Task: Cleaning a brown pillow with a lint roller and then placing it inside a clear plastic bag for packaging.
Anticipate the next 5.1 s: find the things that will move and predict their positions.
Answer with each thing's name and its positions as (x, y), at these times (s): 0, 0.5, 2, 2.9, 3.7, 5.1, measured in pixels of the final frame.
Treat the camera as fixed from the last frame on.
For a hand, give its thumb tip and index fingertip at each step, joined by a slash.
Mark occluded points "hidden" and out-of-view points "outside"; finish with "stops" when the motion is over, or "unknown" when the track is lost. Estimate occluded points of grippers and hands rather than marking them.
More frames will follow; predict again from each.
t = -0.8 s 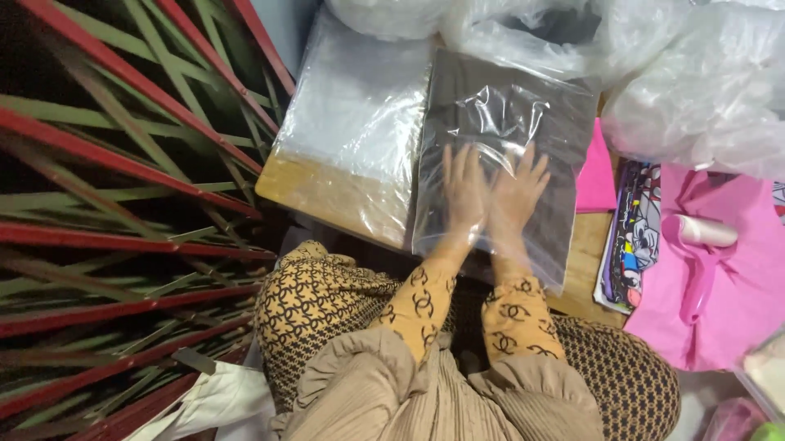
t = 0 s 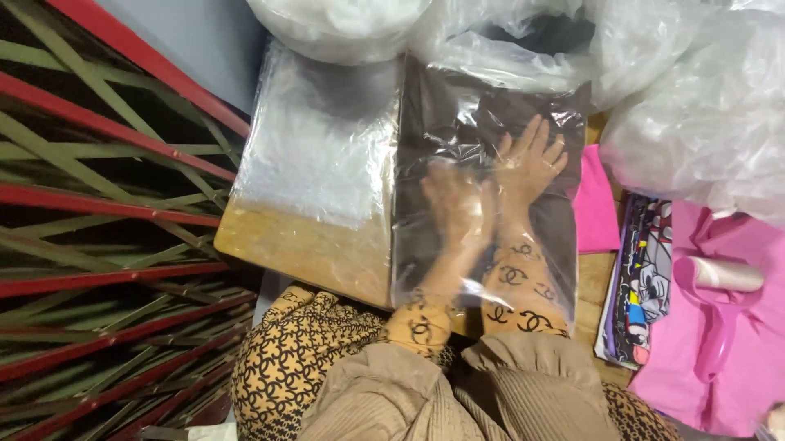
left hand: (489, 188)/(466, 168) (457, 108)/(452, 74) (494, 134)/(476, 85) (503, 109)/(465, 72) (460, 250)/(429, 210) (456, 293)/(438, 253)
right hand: (508, 136)/(537, 117) (528, 125)/(556, 106) (513, 121)/(568, 77) (500, 179)/(532, 151) (486, 242)/(522, 216) (493, 290)/(524, 259)

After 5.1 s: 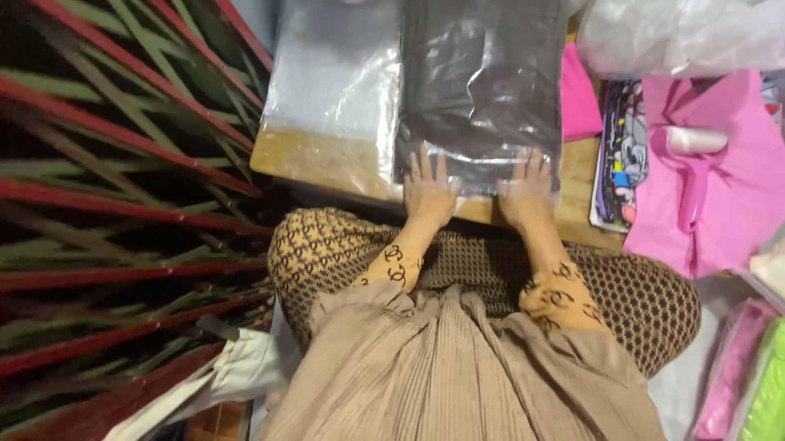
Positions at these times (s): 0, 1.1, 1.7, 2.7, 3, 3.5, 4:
brown pillow in clear plastic bag: (481, 76) (472, 73) (453, 91) (436, 95) (447, 90) (444, 96) (448, 108)
left hand: (462, 188)/(443, 156) (396, 126)/(401, 119) (451, 139)/(434, 118) (423, 43)/(394, 20) (425, 56)/(394, 34) (439, 137)/(417, 103) (396, 225)/(403, 170)
right hand: (494, 186)/(519, 156) (421, 155)/(437, 136) (481, 137)/(494, 118) (440, 34)/(450, 4) (473, 44)/(476, 23) (498, 130)/(503, 100) (537, 183)/(538, 201)

